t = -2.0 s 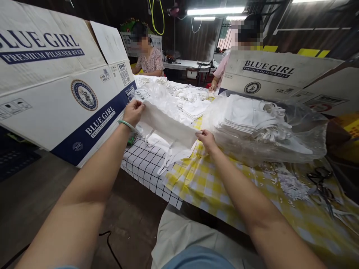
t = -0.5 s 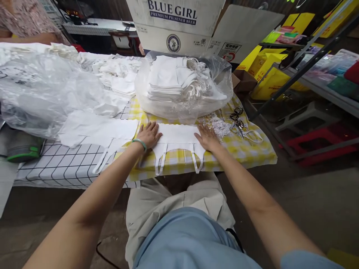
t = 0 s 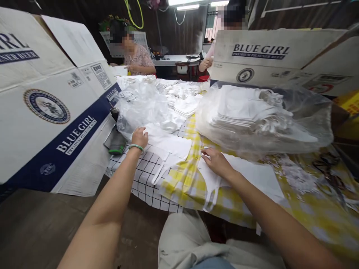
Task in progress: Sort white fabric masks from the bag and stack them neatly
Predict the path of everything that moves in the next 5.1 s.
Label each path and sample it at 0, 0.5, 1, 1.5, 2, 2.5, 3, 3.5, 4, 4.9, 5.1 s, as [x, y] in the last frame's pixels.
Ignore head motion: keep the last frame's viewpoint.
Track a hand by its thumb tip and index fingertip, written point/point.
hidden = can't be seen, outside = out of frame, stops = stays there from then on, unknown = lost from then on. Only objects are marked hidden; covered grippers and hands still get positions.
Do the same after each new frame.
white strappy camisole top: [167, 145] [165, 145] [162, 127] [239, 137] [244, 180] [231, 172] [234, 170] [218, 169] stops
white strappy camisole top: hidden hidden hidden hidden hidden hidden hidden hidden [175, 115] [152, 141] [168, 162]
left hand: [150, 133]/[150, 129] [149, 133]/[146, 129] [139, 119]/[136, 114] [177, 110]/[172, 110] [218, 159]/[212, 155] [210, 155]/[206, 153] [216, 154]/[214, 146] [204, 144]/[204, 138] [180, 129]/[178, 122] [129, 125]/[128, 124] [136, 149]/[136, 147]
right hand: [204, 155]/[202, 152] [188, 146]/[190, 145] [195, 120]/[195, 118] outside/[351, 107] [306, 178]/[302, 173] [274, 178]/[275, 172] [272, 173]/[273, 162] [237, 163]/[234, 157] [181, 114]/[181, 110] [178, 123]/[174, 120] [188, 140]/[185, 137]

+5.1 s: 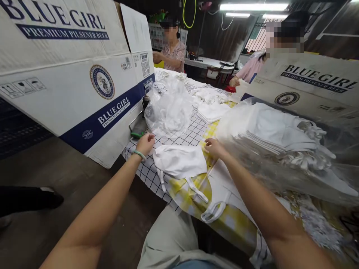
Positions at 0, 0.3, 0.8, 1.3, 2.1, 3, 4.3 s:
white strappy camisole top: [179, 161] [183, 161] [181, 156] [182, 155] [187, 149] [181, 152] [192, 139]
left hand: [156, 139]/[156, 137] [165, 156]/[169, 151] [166, 152]/[168, 147] [158, 149]/[157, 145] [146, 144]/[141, 139] [152, 153]/[152, 146] [154, 124]/[152, 118]
right hand: [205, 146]/[203, 143] [200, 153]/[198, 150] [200, 161]/[198, 158] [210, 157]/[209, 156] [236, 140]/[238, 137] [207, 170]/[205, 162] [248, 137]/[245, 133]

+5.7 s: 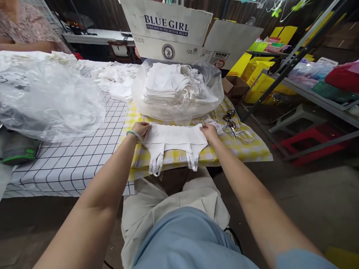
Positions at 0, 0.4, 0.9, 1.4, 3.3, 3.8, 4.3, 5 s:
stack of white camisole tops: [122, 90] [122, 90] [122, 90] [122, 90] [69, 97] [68, 139] [84, 142] [90, 134]
left hand: [155, 126]/[151, 126] [151, 128]/[149, 128] [157, 128]/[157, 123] [164, 135]/[161, 126] unknown
right hand: [200, 127]/[199, 126] [200, 131]/[200, 129] [195, 129]/[195, 123] [189, 135]/[193, 127] [112, 100]/[103, 99] [123, 121]/[116, 126] [114, 126]/[123, 125] [124, 115]/[126, 109]

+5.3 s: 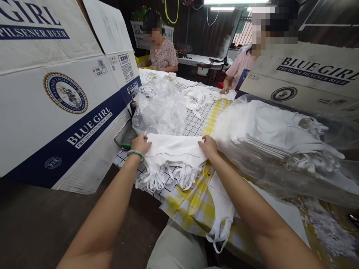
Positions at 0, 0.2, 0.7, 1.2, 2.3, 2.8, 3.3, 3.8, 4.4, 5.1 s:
white strappy camisole top: [174, 147] [174, 147] [174, 147] [174, 147] [279, 191] outside [263, 221] [255, 204] [255, 206] [254, 211]
left hand: [151, 142]/[147, 139] [151, 140]/[147, 135] [151, 138]/[149, 136] [151, 139]/[149, 138] [163, 116]/[154, 117] [273, 246]/[249, 221] [233, 182]/[227, 178] [225, 174]/[222, 169] [241, 190]/[233, 171] [151, 140]/[149, 135]
right hand: [199, 141]/[201, 139] [199, 140]/[199, 135] [196, 140]/[199, 141] [199, 133]/[197, 138] outside unknown

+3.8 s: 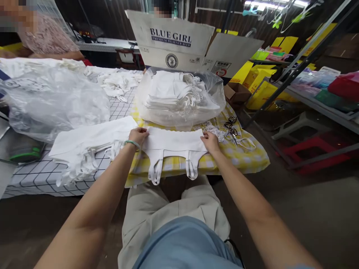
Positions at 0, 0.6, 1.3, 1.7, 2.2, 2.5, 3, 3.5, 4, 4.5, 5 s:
white strappy camisole top: hidden hidden [101, 135] [99, 135] [82, 132] [52, 123] [129, 120] [178, 153] [176, 147] stops
left hand: [150, 134]/[148, 133] [165, 140]/[159, 131] [62, 139]/[57, 136] [67, 134]/[58, 134] [34, 130]/[22, 132] outside [31, 99]/[24, 96] [134, 133]/[131, 128] [152, 140]/[149, 135] [153, 133]/[154, 128] [162, 140]/[160, 131]
right hand: [201, 138]/[201, 135] [192, 142]/[196, 134] [124, 119]/[129, 119] [121, 118]/[123, 119] [110, 108]/[115, 113] [103, 87]/[109, 91] [206, 79]/[200, 82] [229, 131]/[224, 128] [199, 139]/[200, 137] [198, 135]/[198, 128] [190, 140]/[192, 133]

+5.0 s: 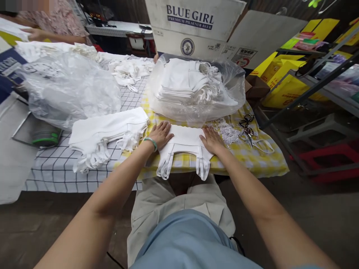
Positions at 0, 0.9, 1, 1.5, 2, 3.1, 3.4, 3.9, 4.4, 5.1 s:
white strappy camisole top: [185, 140] [171, 139] [171, 139] [171, 139] [171, 139] hidden hidden hidden hidden hidden
white strappy camisole top: hidden [110, 124] [109, 125] [108, 124] [71, 102] [187, 142] [186, 141] [186, 140] [186, 140] [177, 138]
left hand: [172, 134]/[170, 124] [75, 128]/[72, 127] [71, 125]/[71, 125] [70, 120]/[69, 120] outside [162, 127]/[161, 127] [162, 126]/[161, 126] [162, 126]/[159, 126] [170, 129]/[168, 122] [121, 131]/[123, 125]
right hand: [201, 136]/[203, 128] [134, 111]/[134, 112] [132, 111]/[132, 112] [129, 114]/[133, 111] [118, 79]/[123, 79] [217, 133]/[219, 131] [215, 132]/[217, 132] [213, 131]/[212, 132] [207, 131]/[208, 124] [175, 129]/[173, 126]

